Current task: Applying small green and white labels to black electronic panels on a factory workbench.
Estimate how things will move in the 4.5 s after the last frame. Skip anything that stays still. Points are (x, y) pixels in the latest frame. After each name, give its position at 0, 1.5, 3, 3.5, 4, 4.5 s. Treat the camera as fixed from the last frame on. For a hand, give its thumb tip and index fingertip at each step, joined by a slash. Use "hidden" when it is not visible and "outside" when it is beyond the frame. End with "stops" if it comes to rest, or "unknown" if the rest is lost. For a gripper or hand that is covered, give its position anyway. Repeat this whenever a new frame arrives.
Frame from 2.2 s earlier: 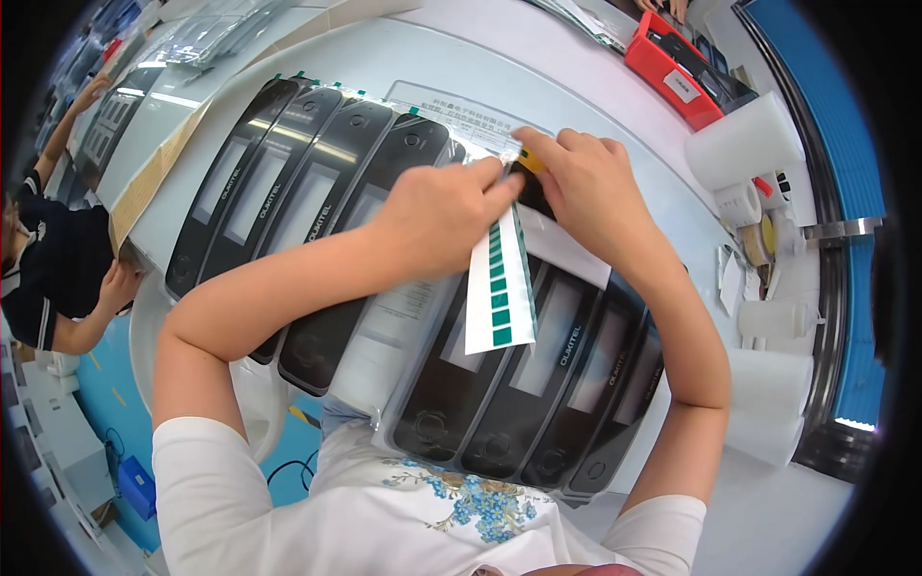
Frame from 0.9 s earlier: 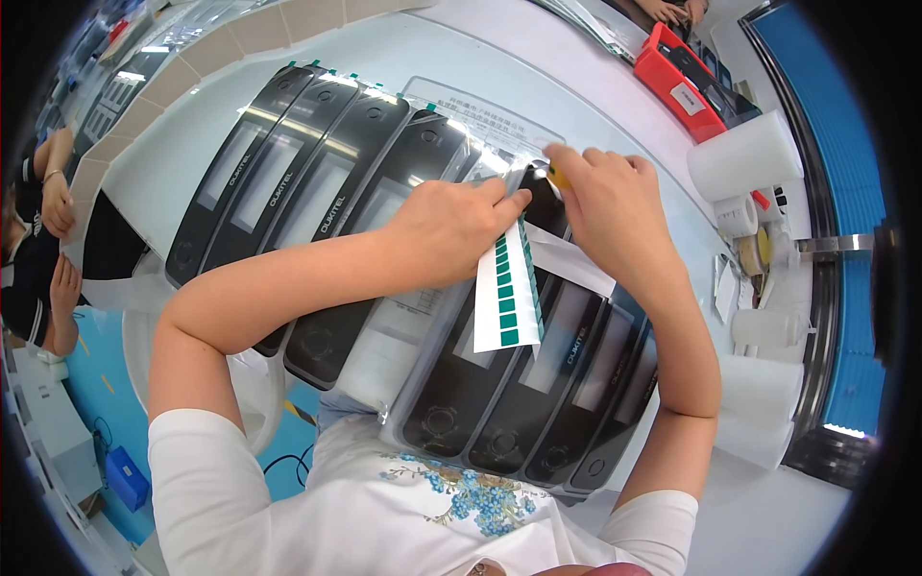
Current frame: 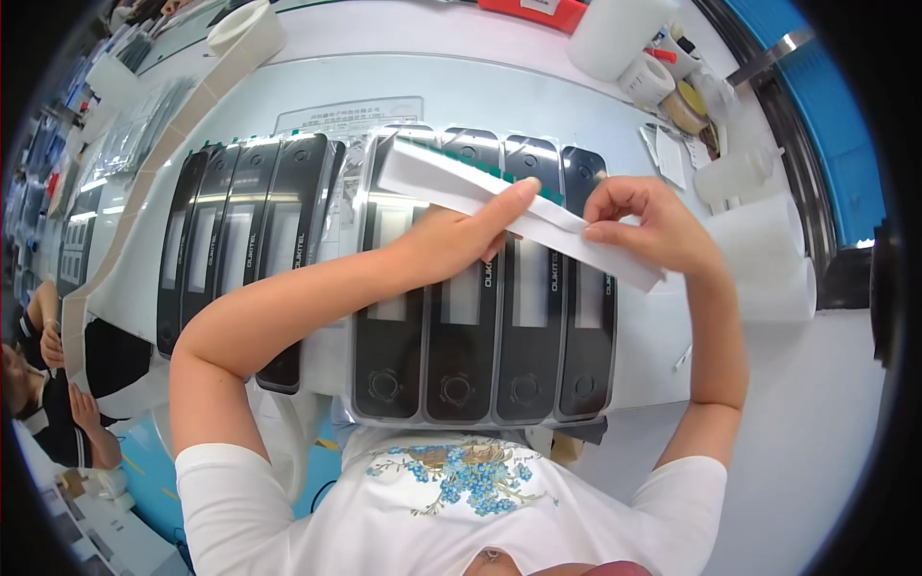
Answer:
white backing strip with green labels: (519, 212) (584, 250) (540, 240) (543, 239) (544, 238) (553, 192)
left hand: (533, 187)/(502, 241) (550, 208)/(577, 188) (499, 198)/(524, 171) (505, 203)/(523, 179) (506, 199)/(525, 175) (511, 172)/(509, 175)
right hand: (591, 235)/(596, 230) (578, 146)/(589, 159) (531, 128)/(541, 142) (528, 136)/(537, 148) (531, 135)/(539, 149) (538, 128)/(536, 139)

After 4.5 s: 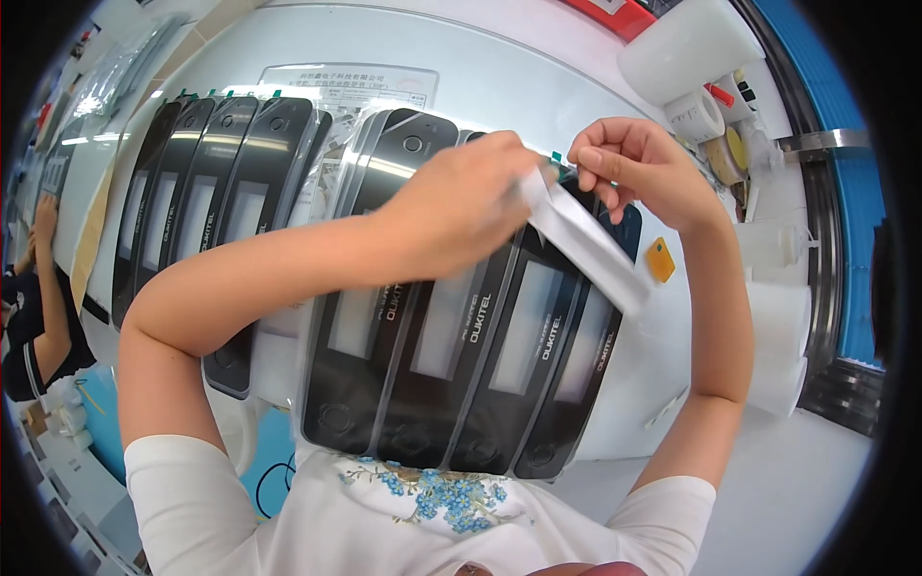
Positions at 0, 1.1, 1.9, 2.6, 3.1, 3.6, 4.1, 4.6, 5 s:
white backing strip with green labels: (573, 233) (480, 246) (484, 261) (445, 210) (420, 233) (426, 233) (414, 184) (123, 121) (236, 256)
left hand: (529, 198)/(525, 197) (437, 198)/(473, 166) (442, 198)/(467, 172) (418, 173)/(420, 156) (394, 187)/(403, 152) (393, 188)/(403, 152) (375, 164)/(376, 153) (165, 246)/(259, 253) (192, 250)/(280, 261)
right hand: (576, 151)/(569, 160) (495, 114)/(501, 129) (492, 124)/(501, 134) (469, 100)/(476, 119) (417, 90)/(431, 107) (419, 96)/(432, 111) (446, 93)/(450, 125) (193, 170)/(256, 168) (275, 309)/(321, 280)

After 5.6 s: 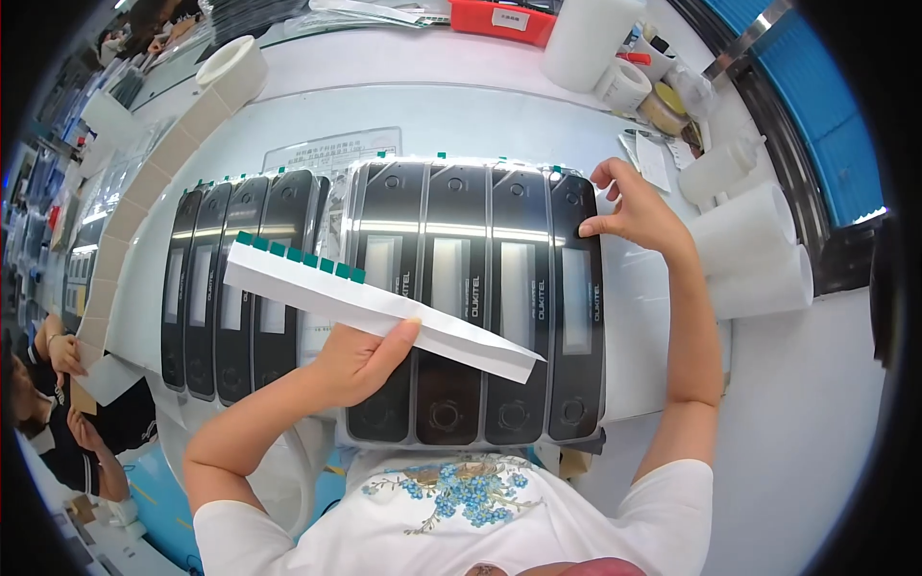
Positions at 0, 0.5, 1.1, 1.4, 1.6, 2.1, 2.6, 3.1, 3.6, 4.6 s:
white backing strip with green labels: (377, 308) (377, 306) (376, 305) (333, 303) (297, 300) (202, 280) (152, 297) (370, 316) (548, 311) (539, 234)
small yellow scraper: (627, 221) (627, 221) (627, 221) (627, 221) (627, 221) (627, 221) (627, 221) (627, 221) (626, 214) (554, 166)
sheet of four black panels: (483, 295) (476, 297) (473, 307) (476, 306) (423, 341) (299, 312) (246, 289) stops
left hand: (411, 329)/(426, 332) (415, 325)/(427, 331) (413, 325)/(428, 329) (384, 314)/(415, 297) (322, 303)/(358, 287) (193, 279)/(213, 281) (147, 293)/(169, 299) (383, 317)/(393, 348) (534, 303)/(525, 305) (522, 222)/(532, 196)
right hand: (582, 235)/(599, 183) (585, 233)/(598, 181) (596, 170)/(602, 178) (603, 202)/(607, 208) (626, 195)/(614, 169) (391, 150)/(387, 149) (348, 201)/(367, 185) (468, 349)/(484, 333) (638, 211)/(645, 195) (573, 180)/(555, 151)

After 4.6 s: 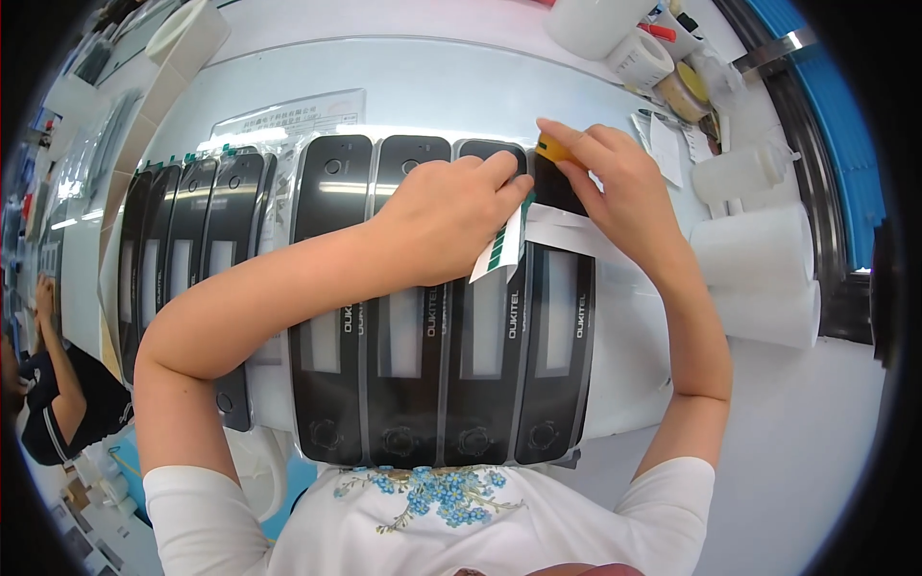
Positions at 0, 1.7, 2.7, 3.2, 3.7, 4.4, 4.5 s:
white backing strip with green labels: (524, 230) (419, 188) (345, 181) (343, 214) (333, 225) (508, 258) (509, 258)
small yellow scraper: (552, 148) (395, 128) (304, 129) (297, 143) (567, 119) hidden hidden
left hand: (505, 214)/(520, 182) (374, 178)/(382, 152) (301, 175)/(311, 149) (315, 237)/(319, 183) (298, 232)/(304, 226) (511, 226)/(483, 279) (515, 226)/(482, 279)
right hand: (573, 168)/(554, 130) (436, 128)/(395, 104) (356, 126)/(310, 109) (342, 129)/(306, 113) (594, 128)/(571, 90) (532, 236)/(530, 235) (548, 231)/(551, 233)

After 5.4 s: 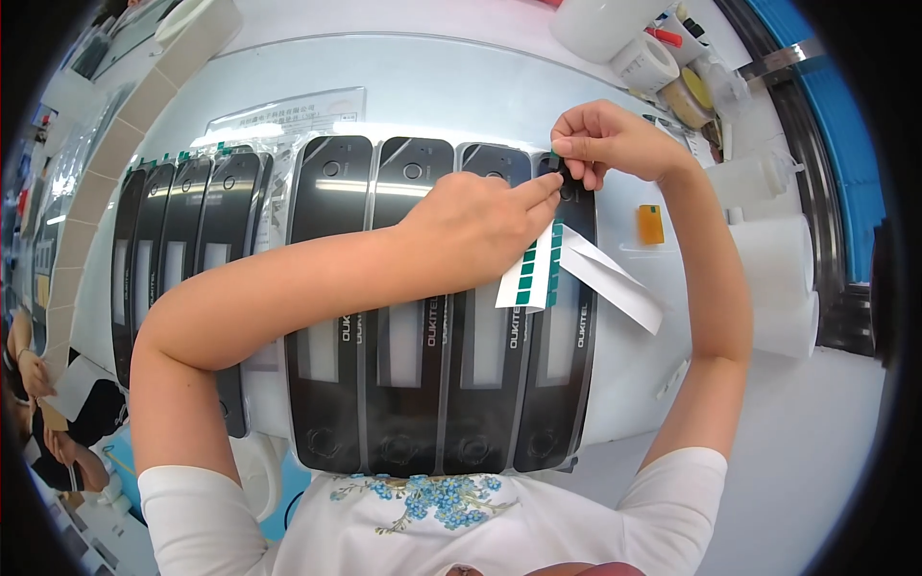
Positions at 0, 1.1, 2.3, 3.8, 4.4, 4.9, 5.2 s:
white backing strip with green labels: (562, 262) (523, 207) (509, 261) (456, 234) (385, 217) (400, 211) (392, 220)
left hand: (503, 227)/(547, 195) (520, 154)/(487, 239) (428, 221)/(486, 187) (373, 220)/(403, 180) (304, 142)/(362, 236) (330, 196)/(332, 168) (330, 211)/(339, 175)
right hand: (555, 146)/(562, 160) (560, 217)/(558, 204) (480, 131)/(501, 142) (412, 125)/(432, 134) (390, 187)/(408, 184) (348, 111)/(371, 119) (340, 119)/(360, 124)

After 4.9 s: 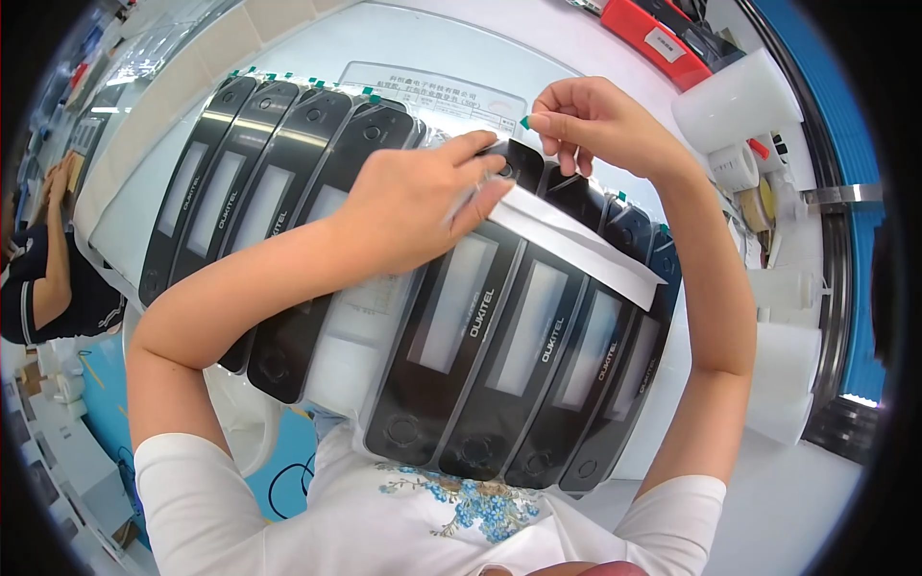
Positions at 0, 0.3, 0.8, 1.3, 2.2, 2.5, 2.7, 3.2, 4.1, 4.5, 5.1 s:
white backing strip with green labels: (555, 233) (536, 237) (536, 238) (516, 320) (478, 378) (438, 349) (291, 170) (258, 199) (658, 290) (647, 312) (631, 286)
small yellow scraper: (704, 304) (704, 304) (704, 304) (704, 304) hidden hidden hidden hidden (672, 222) (670, 226) (634, 200)
sheet of four black panels: (521, 317) (521, 317) (521, 317) (521, 317) (523, 314) (561, 295) (360, 268) (279, 205) stops
left hand: (496, 193)/(499, 167) (474, 204)/(495, 174) (468, 210)/(492, 172) (472, 277)/(498, 306) (404, 346)/(448, 327) (333, 282)/(381, 282) (175, 178)/(210, 192) (131, 167)/(174, 166) (647, 255)/(626, 233) (611, 277)/(636, 244) (597, 227)/(602, 203)
right hand: (531, 122)/(542, 137) (509, 123)/(521, 135) (506, 125)/(520, 137) (697, 239)/(693, 245) (677, 274)/(667, 272) (756, 284)/(746, 242) (573, 166)/(577, 181) (629, 162)/(630, 173) (681, 244)/(683, 216) (680, 245)/(682, 217) (655, 226)/(654, 189)

